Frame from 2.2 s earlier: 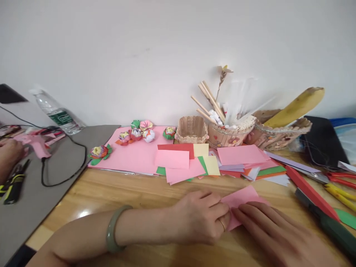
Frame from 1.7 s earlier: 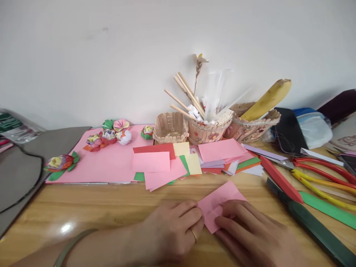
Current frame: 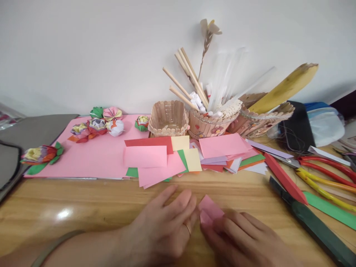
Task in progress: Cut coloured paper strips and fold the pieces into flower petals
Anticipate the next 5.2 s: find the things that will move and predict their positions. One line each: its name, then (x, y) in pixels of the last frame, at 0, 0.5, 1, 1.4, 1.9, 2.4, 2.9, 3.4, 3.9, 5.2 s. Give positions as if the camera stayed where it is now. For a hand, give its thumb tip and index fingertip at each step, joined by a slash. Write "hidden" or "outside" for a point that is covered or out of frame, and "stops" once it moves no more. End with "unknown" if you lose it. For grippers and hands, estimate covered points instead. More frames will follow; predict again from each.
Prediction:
pink paper piece with folded corners: (213, 215) (228, 242) (226, 247) (227, 249) (227, 250) (229, 252) (228, 251) (225, 212) (221, 205) (223, 204)
left hand: (196, 220)/(200, 211) (196, 221)/(209, 212) (194, 220)/(209, 210) (191, 217)/(208, 212) (195, 218)/(211, 209) (199, 224)/(211, 210) (196, 221)/(212, 211) (205, 238)/(213, 231) (205, 236)/(211, 230) (206, 232)/(209, 224)

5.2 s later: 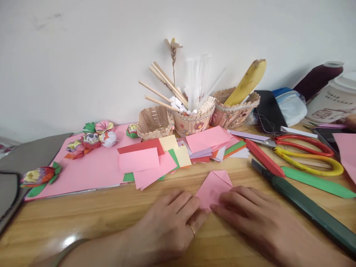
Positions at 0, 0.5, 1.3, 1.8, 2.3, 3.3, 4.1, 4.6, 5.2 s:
pink paper piece with folded corners: (213, 190) (210, 205) (218, 227) (217, 228) (216, 228) (218, 227) (220, 227) (215, 210) (213, 204)
left hand: (202, 218)/(204, 211) (195, 207)/(199, 201) (192, 212)/(201, 200) (193, 213)/(205, 200) (195, 211)/(203, 205) (203, 208)/(199, 200) (194, 213)/(203, 204) (201, 215)/(200, 219) (193, 206)/(197, 213)
right hand: (236, 222)/(214, 216) (214, 224)/(204, 210) (221, 201)/(211, 204) (226, 210)/(215, 215) (230, 214)/(212, 212) (229, 217)/(215, 210) (250, 240)/(234, 229) (250, 232)/(232, 225) (233, 210)/(234, 220)

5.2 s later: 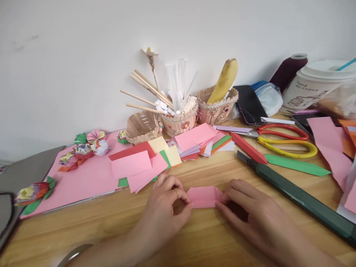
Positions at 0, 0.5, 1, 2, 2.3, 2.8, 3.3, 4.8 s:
pink paper piece with folded corners: (204, 197) (203, 197) (203, 197) (206, 198) (205, 198) (205, 198) (206, 199) (206, 234)
left hand: (186, 202)/(189, 207) (185, 200)/(188, 205) (184, 199)/(186, 204) (199, 204)/(204, 206) (184, 211)/(198, 206) (186, 210)/(194, 208) (184, 216)/(193, 208) (189, 242)/(191, 240)
right hand: (221, 200)/(224, 209) (220, 199)/(222, 206) (218, 203)/(220, 206) (249, 226)/(216, 206) (250, 225)/(220, 207) (252, 229)/(221, 209) (254, 226)/(224, 206) (226, 244)/(215, 223)

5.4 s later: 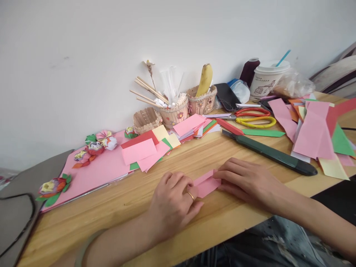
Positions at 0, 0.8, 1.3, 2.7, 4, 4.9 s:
pink paper piece with folded corners: (206, 184) (204, 181) (203, 181) (205, 182) (205, 183) (199, 184)
left hand: (200, 195)/(197, 194) (193, 186)/(194, 193) (193, 185)/(191, 188) (193, 202)/(203, 190) (192, 202)/(199, 193) (194, 187)/(194, 192)
right hand: (219, 183)/(214, 179) (215, 173)/(219, 180) (213, 173)/(221, 178) (216, 212)/(201, 186) (225, 212)/(215, 178) (210, 183)/(205, 187)

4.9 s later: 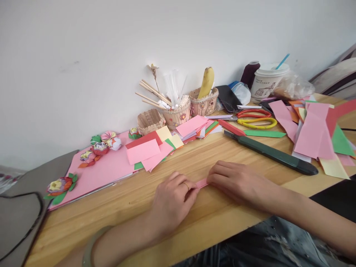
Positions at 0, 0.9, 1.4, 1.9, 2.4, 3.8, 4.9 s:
pink paper piece with folded corners: (202, 183) (201, 182) (207, 180) (197, 183) (205, 181) (129, 161) (129, 161)
pink paper rectangle: (143, 151) (143, 151) (143, 151) (143, 151) (143, 151) (152, 146) (198, 182)
red paper rectangle: (145, 139) (145, 139) (145, 139) (145, 139) (145, 139) (152, 143) (166, 149)
left hand: (197, 187)/(197, 191) (189, 181)/(190, 182) (191, 185)/(192, 184) (197, 183)/(197, 187) (194, 182)/(201, 190) (200, 192)/(197, 190) (194, 193)/(194, 196)
right hand: (213, 182)/(209, 187) (210, 171)/(215, 175) (217, 165)/(215, 167) (204, 182)/(205, 185) (216, 179)/(221, 189) (156, 143)/(151, 143) (214, 187)/(206, 188)

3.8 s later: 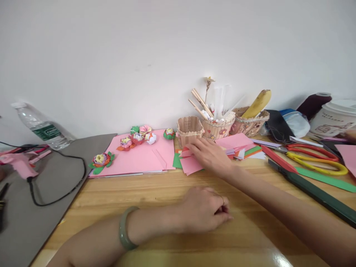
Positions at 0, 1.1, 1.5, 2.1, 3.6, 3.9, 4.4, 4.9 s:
pink paper rectangle: (188, 152) (234, 208) (242, 212) (246, 220) (254, 225) (256, 226) (243, 223) (261, 196)
red paper rectangle: (186, 149) (198, 159) stops
left hand: (231, 219)/(226, 214) (227, 218)/(225, 221) (229, 210)/(230, 216) (224, 217)/(227, 220) (229, 229)/(256, 236) (235, 239)/(255, 236) (234, 239)/(244, 228) (223, 220)/(236, 213)
right hand: (192, 151)/(186, 149) (255, 221)/(241, 217) (260, 217)/(249, 210) (263, 217)/(261, 209) (272, 223)/(272, 223) (274, 266)/(262, 231) outside/(251, 225) (272, 235)/(263, 196)

